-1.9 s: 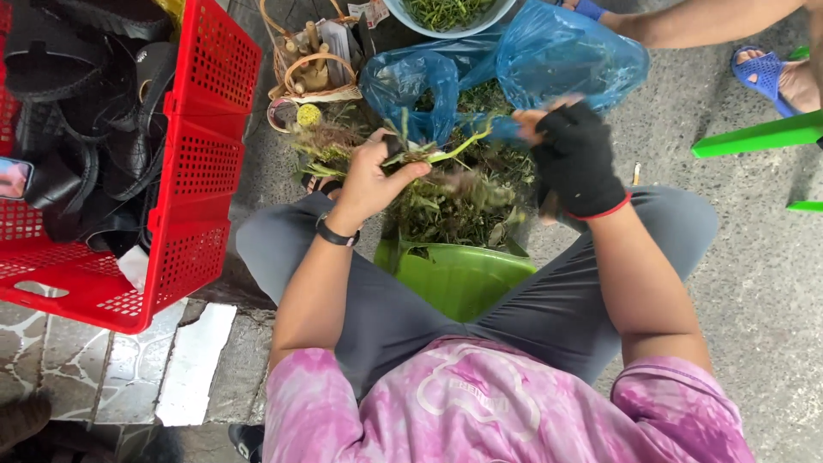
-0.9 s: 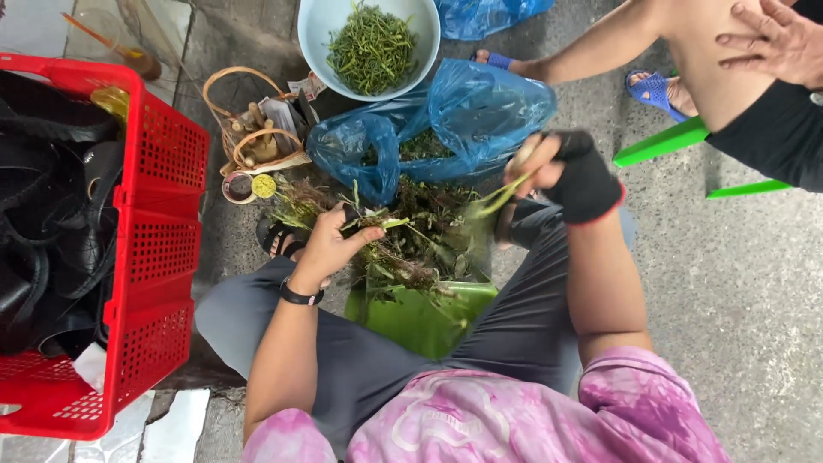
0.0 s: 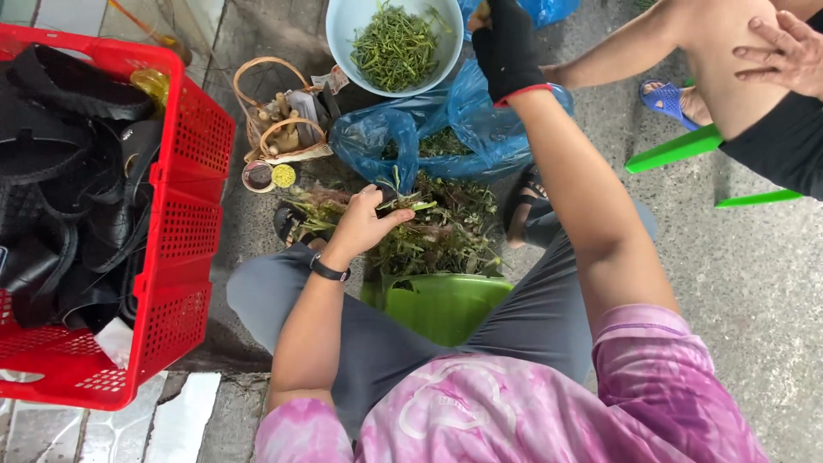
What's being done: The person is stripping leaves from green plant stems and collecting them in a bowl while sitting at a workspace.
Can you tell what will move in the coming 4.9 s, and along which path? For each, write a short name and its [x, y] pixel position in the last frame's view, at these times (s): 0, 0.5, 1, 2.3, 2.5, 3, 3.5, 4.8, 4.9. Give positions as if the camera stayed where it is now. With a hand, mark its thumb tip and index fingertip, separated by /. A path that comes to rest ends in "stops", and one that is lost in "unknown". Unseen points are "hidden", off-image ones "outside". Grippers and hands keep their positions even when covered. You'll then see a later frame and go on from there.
leafy green plant stem with roots: [366, 210] [372, 207] [359, 189] [433, 157] [424, 156] [442, 214] [425, 182] [442, 202] [444, 203]
left hand: [413, 215]/[368, 211] [396, 202]/[362, 209] [327, 146]/[291, 154] [419, 225]/[382, 224] [448, 250]/[447, 254] [458, 228]/[444, 232] [433, 193]/[434, 207] [435, 204]/[435, 201] [439, 209]/[439, 205]
right hand: [482, 28]/[478, 17] [463, 193]/[476, 179] [453, 240]/[452, 233] [428, 176]/[437, 192] [407, 175]/[432, 189] [443, 150]/[454, 109] [475, 205]/[463, 191] [449, 198]/[461, 174] [451, 197]/[459, 171]

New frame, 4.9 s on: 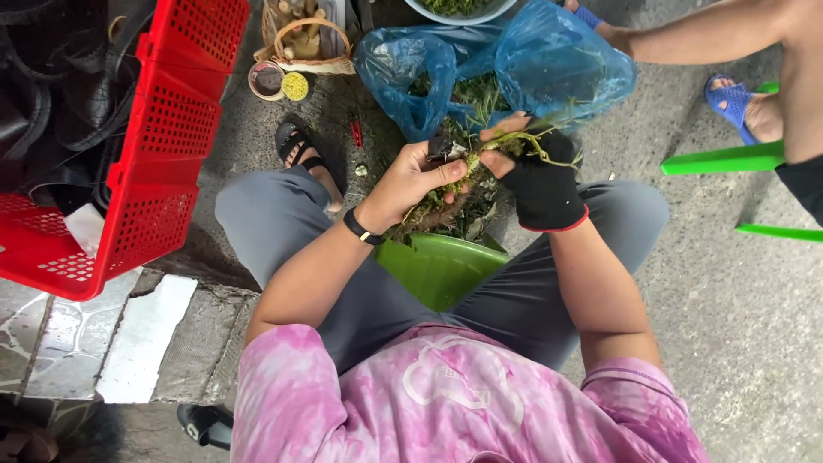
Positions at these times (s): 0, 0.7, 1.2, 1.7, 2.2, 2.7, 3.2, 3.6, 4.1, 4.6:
leafy green plant stem with roots: [473, 161] [471, 155] [474, 162] [472, 164] [468, 159] [469, 158] [467, 155] [441, 146] [396, 134] [438, 132]
left hand: [467, 166]/[467, 162] [472, 169]/[464, 152] [470, 174]/[465, 157] [460, 174]/[460, 162] [460, 167]/[456, 153] [462, 170]/[456, 155] [462, 165]/[454, 162] [438, 140]/[433, 132] [404, 117]/[400, 108] [438, 131]/[431, 123]
right hand: [482, 156]/[501, 128] [502, 148]/[492, 145] [488, 155]/[495, 139] [496, 139]/[501, 133] [502, 148]/[507, 144] [496, 150]/[518, 145] [495, 151]/[510, 144] [545, 140]/[558, 123] [483, 182]/[482, 174] [478, 188]/[467, 175]

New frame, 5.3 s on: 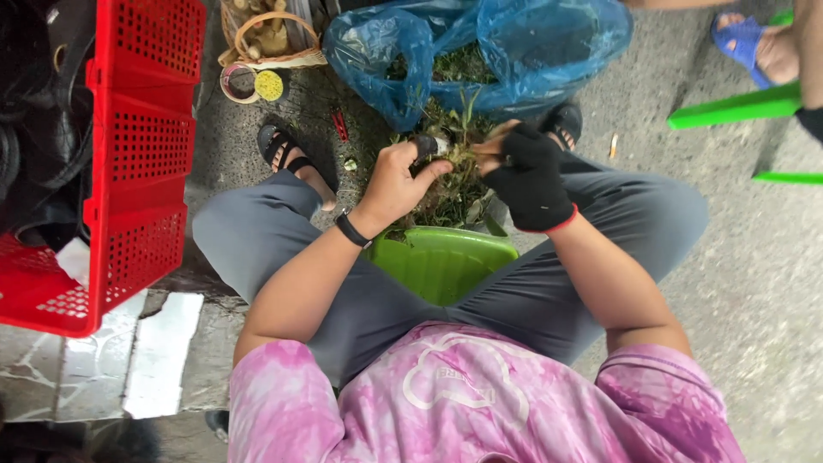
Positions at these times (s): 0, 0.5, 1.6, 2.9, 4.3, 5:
leafy green plant stem with roots: [457, 154] [401, 149] [400, 142] [400, 142] hidden hidden
thick leafy stem with reddish roots: hidden hidden hidden hidden [499, 56] [509, 124]
blue plastic bag of greens: [476, 58] [476, 58] [476, 58] [478, 42] [489, 43] [478, 55]
left hand: [450, 164]/[434, 158] [459, 206]/[451, 181] [436, 212]/[431, 190] [427, 225]/[429, 209] [411, 163]/[394, 152] [438, 156]/[428, 100]
right hand: [484, 152]/[482, 146] [587, 93]/[581, 98] [469, 129]/[474, 116] [482, 77]/[483, 77] [569, 71]/[553, 55] [513, 119]/[512, 92]

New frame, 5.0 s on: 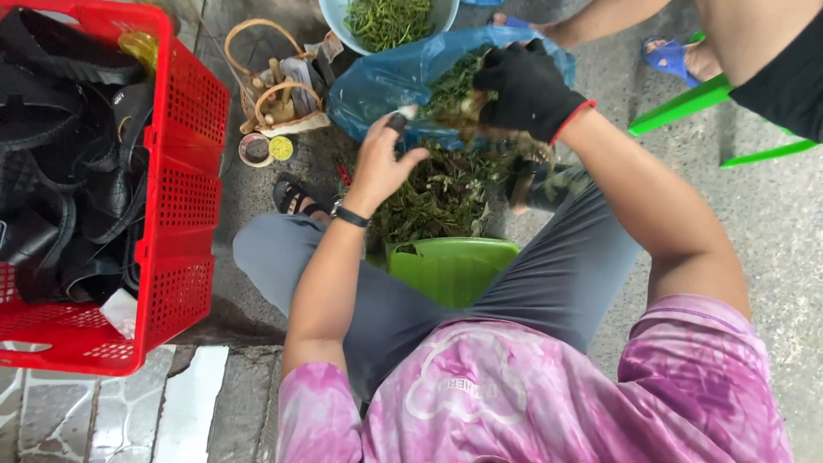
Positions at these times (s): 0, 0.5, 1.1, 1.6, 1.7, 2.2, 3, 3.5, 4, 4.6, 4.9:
thick leafy stem with reddish roots: [482, 118] [442, 136] [459, 143] [432, 138] [432, 145] [431, 150] [423, 146] [420, 137] [405, 113] [398, 103] [398, 102]
left hand: [428, 151]/[413, 108] [426, 145]/[413, 144] [469, 165]/[445, 116] [436, 163]/[416, 143] [444, 164]/[425, 149] [426, 171]/[411, 154] [419, 166]/[408, 151] [417, 162]/[401, 148] [413, 150]/[393, 146] [395, 137]/[387, 132] [381, 132]/[383, 111]
right hand: [484, 113]/[479, 93] [482, 102]/[481, 91] [465, 151]/[466, 134] [448, 144]/[445, 127] [441, 151]/[439, 137] [493, 134]/[492, 122] [438, 151]/[447, 144] [444, 141]/[443, 129] outside [434, 144]/[433, 132] [445, 139]/[442, 128]

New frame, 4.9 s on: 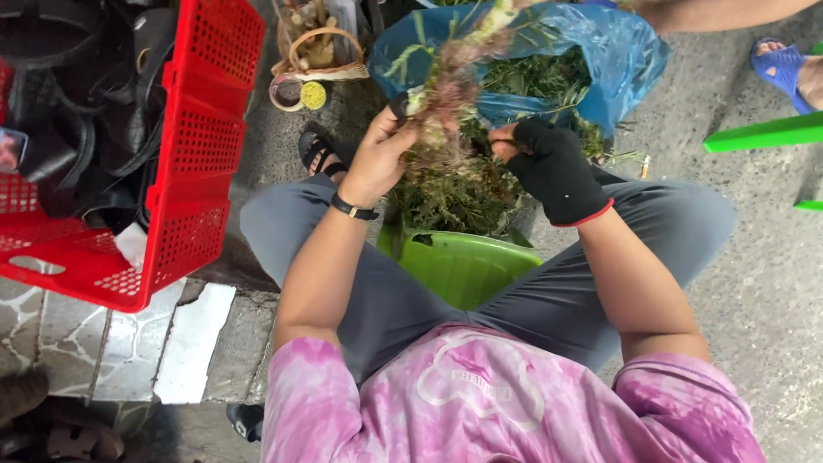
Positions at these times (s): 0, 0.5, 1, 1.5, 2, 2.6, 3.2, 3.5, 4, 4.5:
thick leafy stem with reddish roots: [447, 93] [482, 95] [484, 133] [500, 154] [522, 116] [505, 118] [490, 136] [505, 147] [447, 128] [484, 160]
left hand: [422, 124]/[428, 101] [447, 134]/[459, 111] [474, 161]/[471, 109] [480, 198]/[488, 156] [490, 164]/[465, 160] [494, 162]/[488, 138] [479, 164]/[463, 120] [489, 169]/[477, 161] [433, 143]/[430, 141] [462, 179]/[430, 188]
right hand: [492, 143]/[492, 129] [508, 141]/[510, 132] [552, 122]/[552, 105] [493, 156]/[501, 122] [539, 105]/[542, 112] [530, 116]/[534, 110] [513, 125]/[515, 126] [508, 103]/[516, 102] [493, 147]/[503, 121] [502, 154]/[505, 151]

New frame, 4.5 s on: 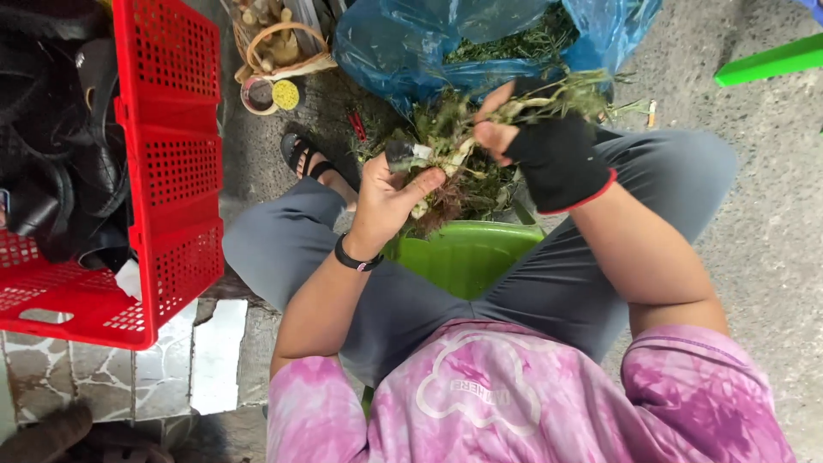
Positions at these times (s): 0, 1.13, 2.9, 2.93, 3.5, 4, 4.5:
thick leafy stem with reddish roots: [463, 148] [454, 165] [399, 133] [399, 133] [421, 164] [411, 183] [409, 165]
left hand: [441, 172]/[409, 187] [430, 178]/[426, 172] [381, 148]/[361, 158] [382, 148]/[361, 158] [409, 164]/[401, 161] [400, 172]/[397, 159] [400, 165]/[391, 157]
right hand: [482, 139]/[485, 133] [483, 152]/[468, 136] [528, 161]/[496, 129] [519, 158]/[493, 129] [485, 113]/[501, 126] [490, 149]/[494, 149] [509, 106]/[542, 123]

